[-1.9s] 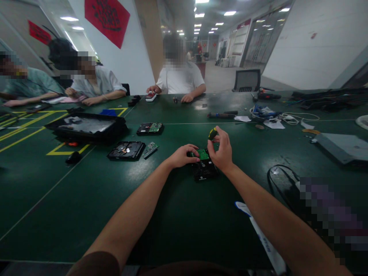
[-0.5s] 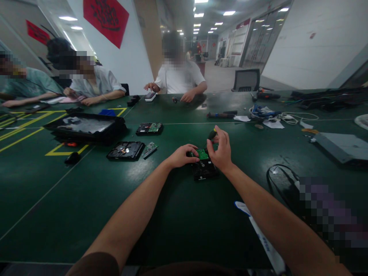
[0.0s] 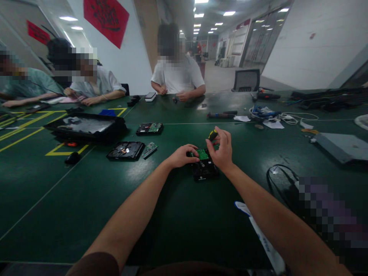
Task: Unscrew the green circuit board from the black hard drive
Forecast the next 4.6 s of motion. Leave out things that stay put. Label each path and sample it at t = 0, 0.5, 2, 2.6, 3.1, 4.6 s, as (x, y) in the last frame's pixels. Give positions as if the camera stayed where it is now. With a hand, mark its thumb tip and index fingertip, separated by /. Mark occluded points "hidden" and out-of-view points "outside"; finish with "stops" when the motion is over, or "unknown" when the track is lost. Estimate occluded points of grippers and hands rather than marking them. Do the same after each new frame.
yellow and black screwdriver: (212, 136) (212, 136) (213, 136) (209, 135) (206, 135) (196, 144)
left hand: (199, 161)/(198, 157) (198, 161)/(198, 156) (198, 161)/(198, 157) (199, 160)/(198, 157) (198, 161)/(197, 158) (197, 179)/(198, 169)
right hand: (209, 141)/(217, 126) (210, 142)/(216, 126) (211, 142)/(217, 127) (207, 138)/(209, 126) (206, 135)/(204, 127) (196, 141)/(193, 137)

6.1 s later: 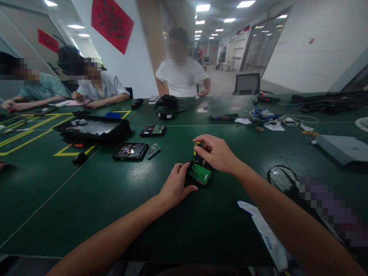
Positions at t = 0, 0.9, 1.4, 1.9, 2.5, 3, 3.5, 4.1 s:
yellow and black screwdriver: (196, 150) (202, 144) (202, 142) (202, 144) (205, 144) (205, 147) stops
black hard drive with green circuit board: (200, 169) (206, 160) (203, 158) (196, 159) (202, 160) stops
left hand: (195, 185)/(191, 162) (204, 173)/(197, 149) (203, 175)/(198, 151) (197, 170)/(190, 163) (203, 147)/(206, 135) (206, 151)/(211, 139) (209, 150)/(212, 140) (211, 148)/(215, 141)
right hand: (196, 147)/(193, 143) (202, 142)/(199, 134) (203, 142)/(200, 134) (199, 142)/(200, 137) (201, 145)/(205, 139) (209, 169)/(211, 152) (209, 166)/(207, 156) (208, 166)/(207, 159)

